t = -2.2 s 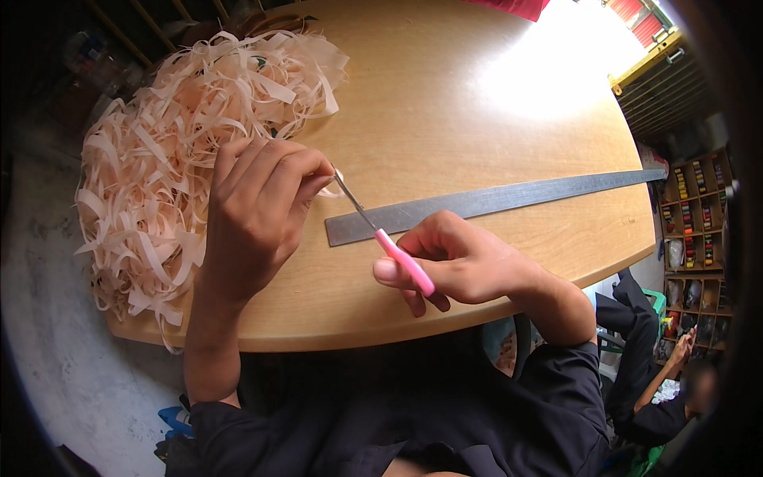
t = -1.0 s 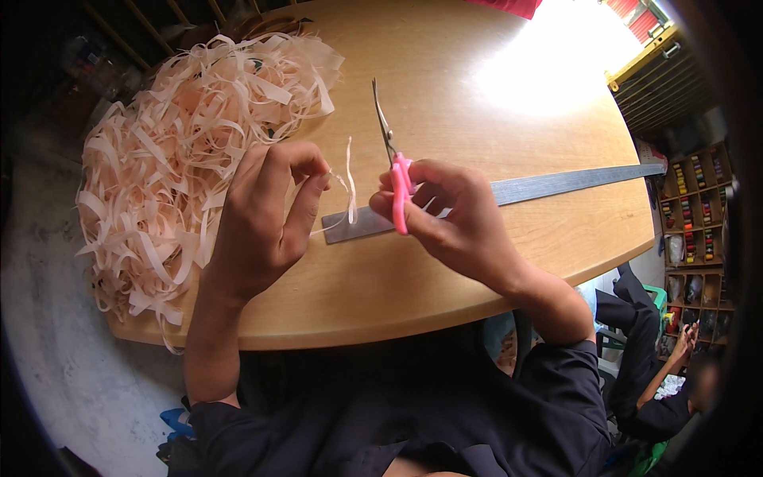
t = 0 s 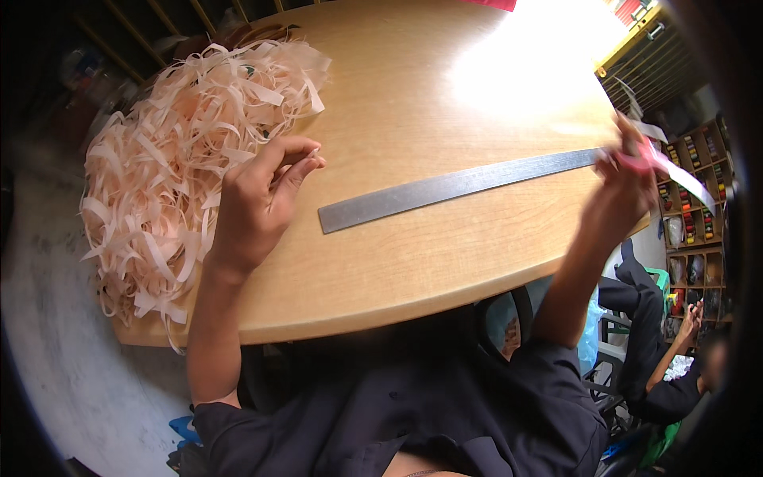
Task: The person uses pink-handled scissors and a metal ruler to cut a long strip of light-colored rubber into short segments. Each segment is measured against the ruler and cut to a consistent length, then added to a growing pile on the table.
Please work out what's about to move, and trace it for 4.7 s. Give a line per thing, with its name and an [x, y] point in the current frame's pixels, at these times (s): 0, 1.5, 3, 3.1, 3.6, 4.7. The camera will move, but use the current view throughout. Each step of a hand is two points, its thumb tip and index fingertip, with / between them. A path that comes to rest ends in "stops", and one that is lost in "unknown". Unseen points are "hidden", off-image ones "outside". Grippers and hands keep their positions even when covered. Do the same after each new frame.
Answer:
pink-handled scissors: [653, 159] [371, 124] [400, 145] [397, 150] [403, 149] [437, 100]
short pale rubber strip: hidden hidden [370, 211] [368, 211] [397, 202] [407, 200]
left hand: [313, 155]/[314, 142] [332, 176]/[331, 167] [338, 201]/[345, 182] [364, 220]/[370, 198] [374, 225]/[389, 209] [379, 228]/[406, 199]
right hand: [620, 142]/[621, 118] [359, 151]/[368, 154] [398, 175]/[413, 202] [398, 187]/[409, 203] [412, 179]/[433, 192] [452, 134]/[469, 149]

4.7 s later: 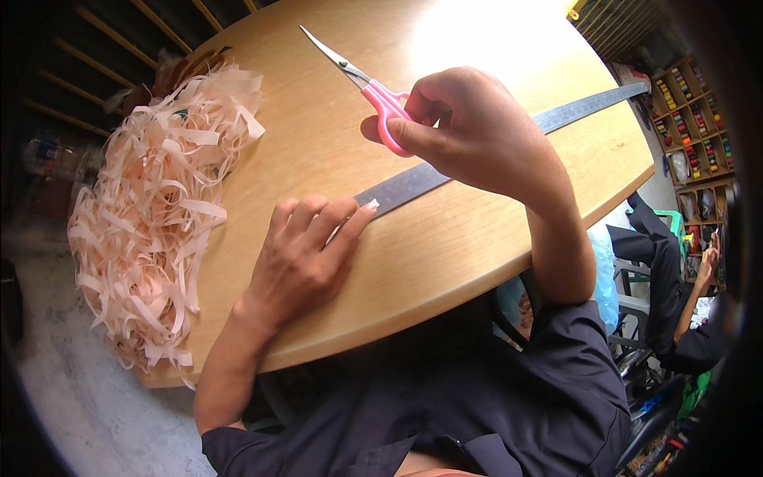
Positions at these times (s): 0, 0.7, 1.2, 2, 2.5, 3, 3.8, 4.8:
pink-handled scissors: [372, 92] [374, 142] [376, 177] [383, 175] [383, 174] [377, 161] [319, 259] [314, 254]
short pale rubber strip: [371, 206] [383, 203] [366, 214] [337, 231] [338, 229] [336, 222] [300, 190] [296, 172]
left hand: [348, 242]/[368, 206] [355, 244]/[381, 206] [356, 243]/[374, 208] [283, 264]/[274, 257] [280, 260]/[271, 254] [272, 257]/[265, 248] [266, 221]/[253, 214] [262, 219]/[249, 211]
right hand: [397, 126]/[424, 136] [402, 164]/[436, 163] [403, 190]/[429, 180] [411, 187]/[436, 182] [412, 189]/[437, 183] [396, 179]/[427, 176] [303, 291]/[371, 312] [295, 287]/[374, 312]

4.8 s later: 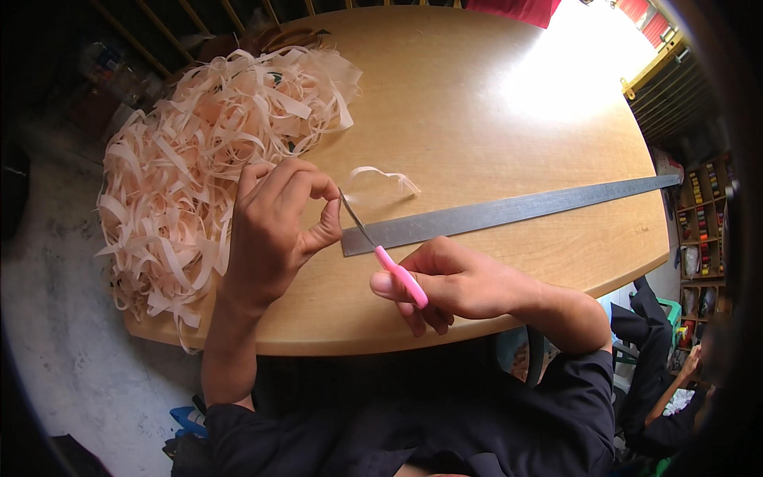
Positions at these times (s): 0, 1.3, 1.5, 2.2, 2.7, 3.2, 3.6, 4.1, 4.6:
pink-handled scissors: [381, 254] [512, 105] [657, 228] [582, 362] [640, 282] [475, 210] [466, 212] [456, 215] [433, 214]
short pale rubber strip: [381, 173] [661, 163] [679, 166] hidden hidden hidden hidden hidden hidden
left hand: [332, 205]/[325, 194] [287, 164]/[285, 153] [315, 178]/[310, 164] [337, 198]/[318, 175] [334, 180]/[340, 170] [316, 158]/[334, 179] [340, 190]/[347, 189] [292, 173]/[327, 178] [369, 235]/[371, 212]
right hand: [363, 280]/[414, 322] [513, 125]/[510, 119] [646, 223]/[644, 207] [578, 364]/[583, 369] [627, 286]/[621, 275] [486, 227]/[488, 213] [490, 234]/[495, 219] [478, 232]/[488, 234] [428, 227]/[434, 220]

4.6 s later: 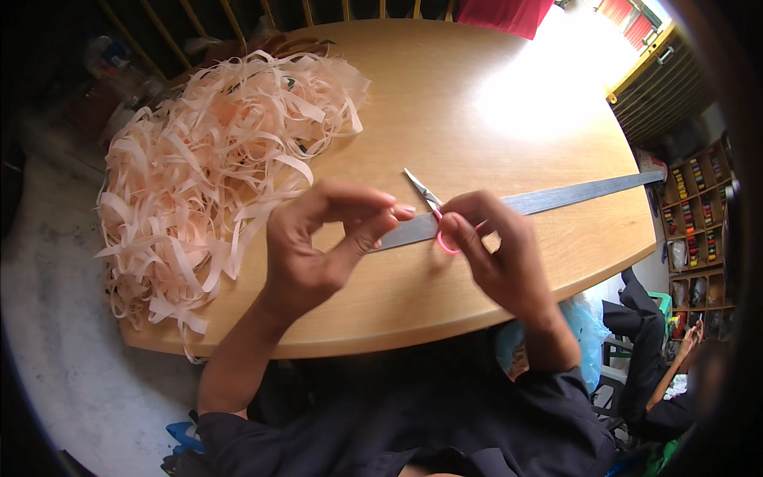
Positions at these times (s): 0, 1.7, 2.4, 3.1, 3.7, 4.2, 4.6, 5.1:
long pale rubber strip: hidden [322, 144] [321, 168] [324, 171] [363, 129] [405, 177] [394, 141] [384, 123]
left hand: [392, 229]/[395, 206] [319, 169]/[317, 165] [319, 167]/[322, 149] [311, 158]/[307, 155] [363, 161]/[364, 147] [383, 184]/[389, 166] [320, 137]/[323, 125] [249, 124]/[244, 123]

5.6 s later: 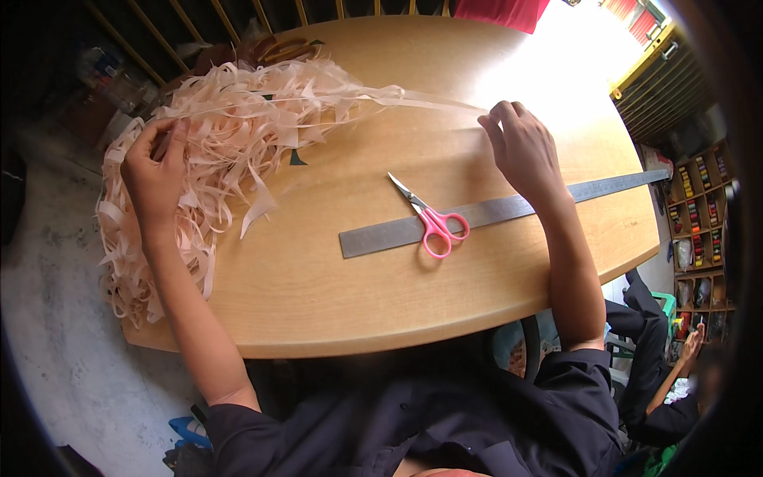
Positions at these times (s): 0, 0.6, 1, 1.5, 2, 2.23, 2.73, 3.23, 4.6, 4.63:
pink-handled scissors: [430, 219] [430, 219] [430, 219] [430, 219] [427, 214] [448, 189] [479, 146] stops
long pale rubber strip: [346, 99] [350, 74] [361, 80] [360, 157] [354, 178] [352, 179] [393, 187] [400, 169] [395, 216] [396, 216]
left hand: [181, 124]/[180, 126] [104, 161]/[107, 161] [106, 162]/[105, 166] [405, 217]/[413, 179] [327, 154]/[331, 165] [324, 151]/[331, 163] [378, 197]/[385, 198] [350, 213]/[335, 207] [306, 264]/[285, 275] [305, 262]/[285, 270]
right hand: [484, 117]/[497, 122] [511, 88]/[512, 106] [557, 79]/[535, 93] [431, 195]/[414, 217] [421, 217]/[430, 191] [453, 196]/[451, 180] [405, 202]/[409, 183] [485, 134]/[474, 148] [483, 173]/[481, 170] [486, 175]/[484, 173]

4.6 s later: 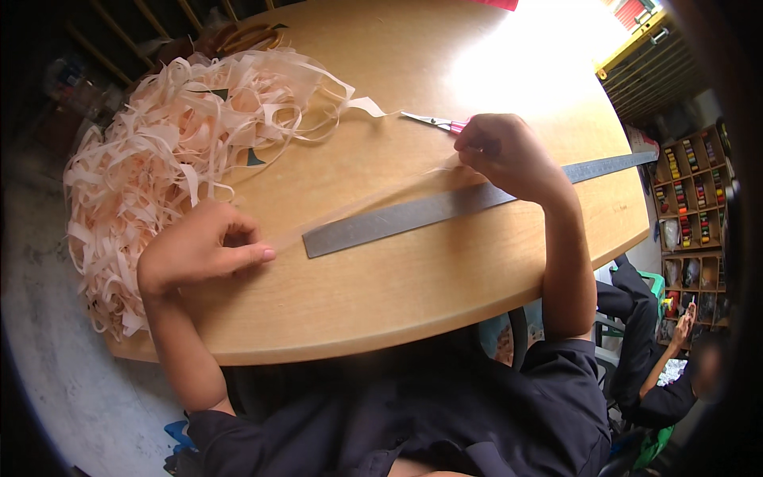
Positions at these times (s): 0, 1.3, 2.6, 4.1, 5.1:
long pale rubber strip: [364, 203] [353, 235] [379, 216] [358, 226] [359, 218]
left hand: [270, 258]/[251, 268] [265, 261]/[247, 251] [396, 273]/[407, 225] [297, 251]/[287, 244] [292, 243]/[290, 238]
right hand: [462, 154]/[460, 151] [422, 205]/[424, 184] [429, 189]/[434, 176] [426, 204]/[436, 192] [428, 205]/[437, 193]

